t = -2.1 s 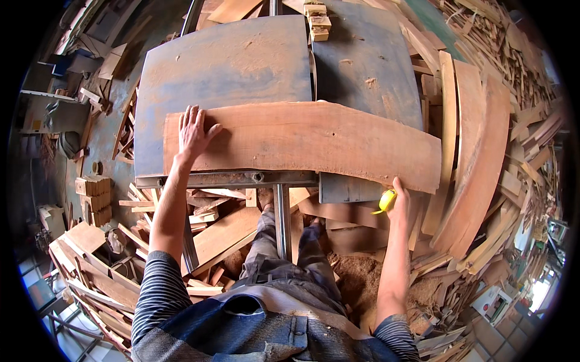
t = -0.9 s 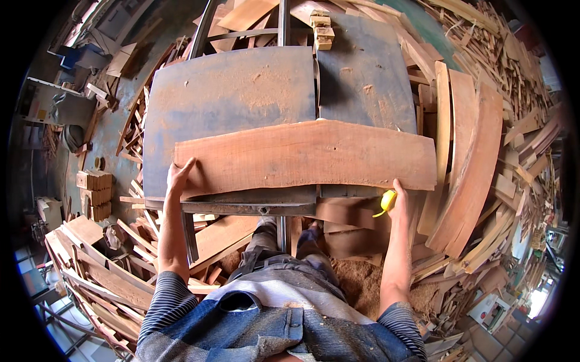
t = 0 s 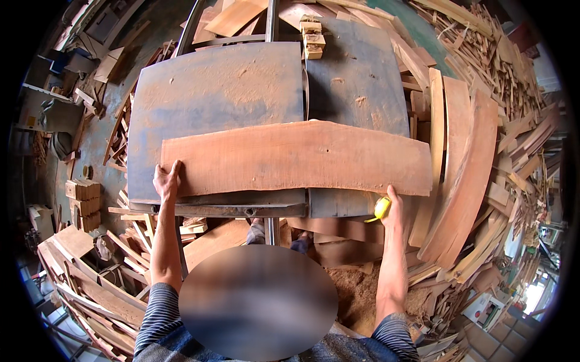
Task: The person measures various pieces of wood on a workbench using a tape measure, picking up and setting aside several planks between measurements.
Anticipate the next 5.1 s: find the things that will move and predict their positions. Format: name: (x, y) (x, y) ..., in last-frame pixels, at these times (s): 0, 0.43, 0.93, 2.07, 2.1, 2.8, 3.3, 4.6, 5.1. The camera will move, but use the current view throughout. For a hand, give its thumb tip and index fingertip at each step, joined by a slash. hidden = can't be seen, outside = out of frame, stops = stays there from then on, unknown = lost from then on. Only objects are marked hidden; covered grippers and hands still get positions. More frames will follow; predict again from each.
long reddish wooden plank: (295, 157) (291, 158) (296, 159) (296, 155) (296, 155) (295, 155) (293, 152) (291, 130) (289, 122)
yellow tape measure: (382, 207) (375, 206) (384, 208) (379, 205) (379, 205) (379, 205) (380, 202) (383, 179) (384, 172)
grey metal sliding saw table: (217, 116) (217, 116) (217, 116) (227, 121) (227, 121) (224, 121) (223, 121) (223, 99) (222, 92)
left hand: (179, 160)/(167, 166) (177, 179)/(161, 169) (193, 199)/(174, 175) (190, 195)/(172, 173) (190, 195)/(172, 173) (190, 195)/(172, 174) (191, 193)/(173, 172) (192, 171)/(175, 149) (193, 164)/(175, 142)
right hand: (390, 185)/(386, 187) (385, 185)/(382, 187) (392, 187)/(389, 188) (389, 185)/(385, 186) (389, 185)/(385, 185) (389, 186)/(386, 187) (390, 182)/(387, 185) (393, 161)/(388, 166) (393, 153)/(389, 158)

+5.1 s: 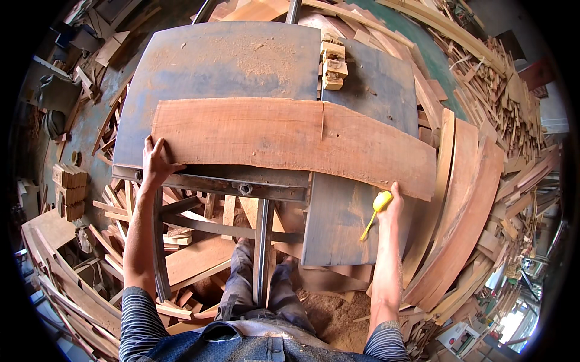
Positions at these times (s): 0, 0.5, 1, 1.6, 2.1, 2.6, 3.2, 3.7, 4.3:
long reddish wooden plank: (290, 135) (288, 126) (243, 117) (246, 119) (245, 122) (207, 179) (210, 215) stops
short reddish plank with knot: hidden hidden (380, 132) (385, 202) (390, 203) (374, 178) (388, 162) stops
yellow tape measure: (382, 201) (383, 190) (386, 180) (382, 254) (381, 252) (368, 228) (293, 277) (277, 293) (338, 300)
grey metal sliding saw table: (223, 91) (223, 84) (225, 78) (221, 82) (229, 84) (192, 129) (198, 153) stops
left hand: (179, 166)/(163, 139) (181, 155)/(164, 130) (186, 148)/(171, 124) (196, 124)/(185, 105) (238, 97)/(231, 88) (197, 155)/(188, 144) (257, 249)/(258, 240) (268, 282)/(277, 274) (330, 281)/(332, 273)
right hand: (396, 182)/(390, 186) (396, 172)/(390, 176) (399, 164)/(394, 165) (399, 239)/(392, 244) (398, 238)/(387, 239) (386, 217)/(379, 213) (282, 246)/(283, 229) (261, 265)/(269, 242) (335, 288)/(341, 254)

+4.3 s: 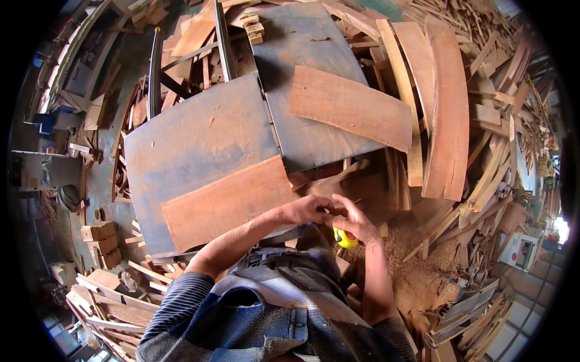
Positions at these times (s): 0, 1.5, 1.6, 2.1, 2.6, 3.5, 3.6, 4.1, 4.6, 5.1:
long reddish wooden plank: (228, 204) (228, 204) (228, 204) (228, 204) (228, 204) (228, 204) (228, 204) (228, 211) (237, 246) (237, 257)
yellow tape measure: (344, 235) (405, 185) (387, 209) (345, 204) (336, 206) (293, 242) (306, 239) (324, 247) (333, 243) (330, 246)
left hand: (330, 221)/(332, 215) (289, 131)/(289, 137) (280, 155)/(280, 159) (170, 234)/(172, 240) (174, 229)/(173, 229) (191, 226)/(190, 224) (200, 220)/(195, 215) (220, 208)/(207, 193) (223, 262)/(222, 250) (219, 280)/(215, 269)
right hand: (335, 224)/(334, 197) (402, 173)/(402, 174) (381, 195)/(380, 196) (339, 187)/(342, 184) (328, 190)/(331, 187) (277, 234)/(275, 223) (288, 233)/(288, 222) (323, 233)/(318, 230) (328, 216)/(316, 221) (310, 227)/(304, 231)

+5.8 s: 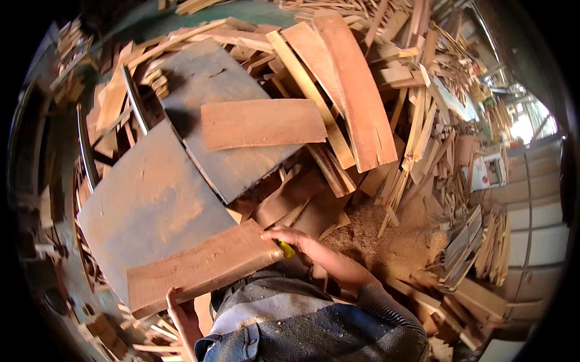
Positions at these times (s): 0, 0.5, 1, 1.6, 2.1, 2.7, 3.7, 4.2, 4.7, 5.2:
long reddish wooden plank: (207, 267) (319, 135) (403, 70) stops
short reddish plank with knot: (263, 123) (263, 123) (263, 123) (266, 125) (277, 164) (246, 187) (192, 247) (196, 261) (192, 263) (190, 267)
yellow tape measure: (285, 248) (308, 247) (362, 167) (330, 155) (324, 232) (313, 276) (301, 258) (283, 250) hidden hidden
left hand: (172, 290)/(175, 287) (340, 171)/(327, 141) (279, 242)/(273, 224) (248, 252)/(241, 244) (266, 194)/(268, 194) (235, 190)/(235, 185) (174, 272)/(170, 266) (201, 281)/(196, 269) stops
right hand: (262, 237)/(260, 244) (319, 216)/(309, 218) (359, 145)/(356, 148) (324, 133)/(323, 141) (322, 211)/(321, 215) (301, 258)/(299, 260) (286, 239)/(286, 239) (267, 232)/(273, 205) (256, 230)/(255, 205) (259, 233)/(254, 212)

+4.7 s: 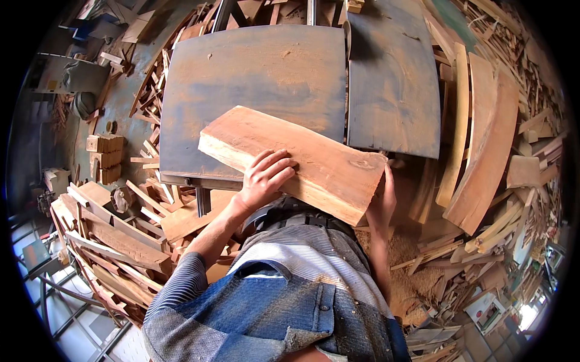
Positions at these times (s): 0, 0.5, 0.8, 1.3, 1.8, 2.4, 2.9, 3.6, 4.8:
yellow tape measure: hidden hidden hidden (376, 209) (366, 212) (357, 213) (365, 220) (360, 217) (335, 217)
left hand: (285, 182)/(291, 171) (281, 182)/(290, 173) (285, 187)/(292, 179) (322, 153)/(317, 140) (307, 142)/(306, 133) (235, 159)/(224, 150) (232, 192)/(218, 182) (235, 188)/(221, 180) (285, 179)/(285, 175)
right hand: (365, 183)/(386, 165) (365, 187)/(381, 168) (367, 192)/(381, 175) (373, 181)/(376, 178) (362, 184)/(369, 197) (355, 187)/(360, 197) (361, 196)/(369, 205) (359, 193)/(364, 201) (323, 198)/(323, 187)

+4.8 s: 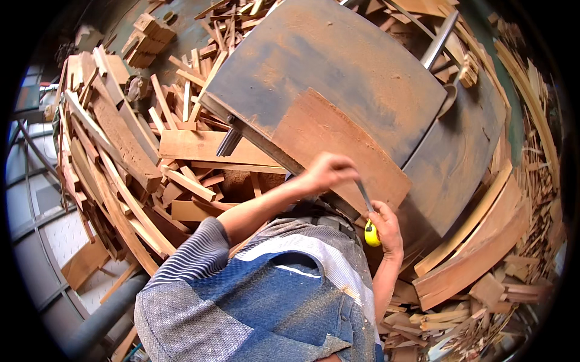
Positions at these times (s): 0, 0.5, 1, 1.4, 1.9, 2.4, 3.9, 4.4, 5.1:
short reddish plank with knot: (340, 152) (340, 152) (340, 152) (340, 152) (340, 152) (340, 152) (342, 139) (364, 105) (378, 95)
yellow tape measure: (372, 233) (385, 226) (386, 226) (386, 229) (380, 232) (373, 247) (371, 229) (360, 241) (349, 256)
grey metal sliding saw table: (326, 95) (326, 95) (326, 95) (326, 95) (326, 95) (326, 95) (339, 77) (360, 55) (371, 51)
left hand: (352, 176)/(351, 171) (285, 129)/(278, 131) (284, 129)/(273, 132) (283, 130)/(270, 134) (283, 128)/(271, 132) (315, 135)/(310, 133) (322, 151)/(331, 142) (353, 128)/(362, 106) (369, 116)/(378, 96)
right hand: (372, 212)/(371, 201) (390, 210)/(389, 213) (391, 210)/(391, 213) (389, 211)/(390, 215) (385, 215)/(385, 221) (369, 225)/(367, 223) (388, 213)/(391, 210) (377, 230)/(376, 229) (366, 247)/(364, 246)

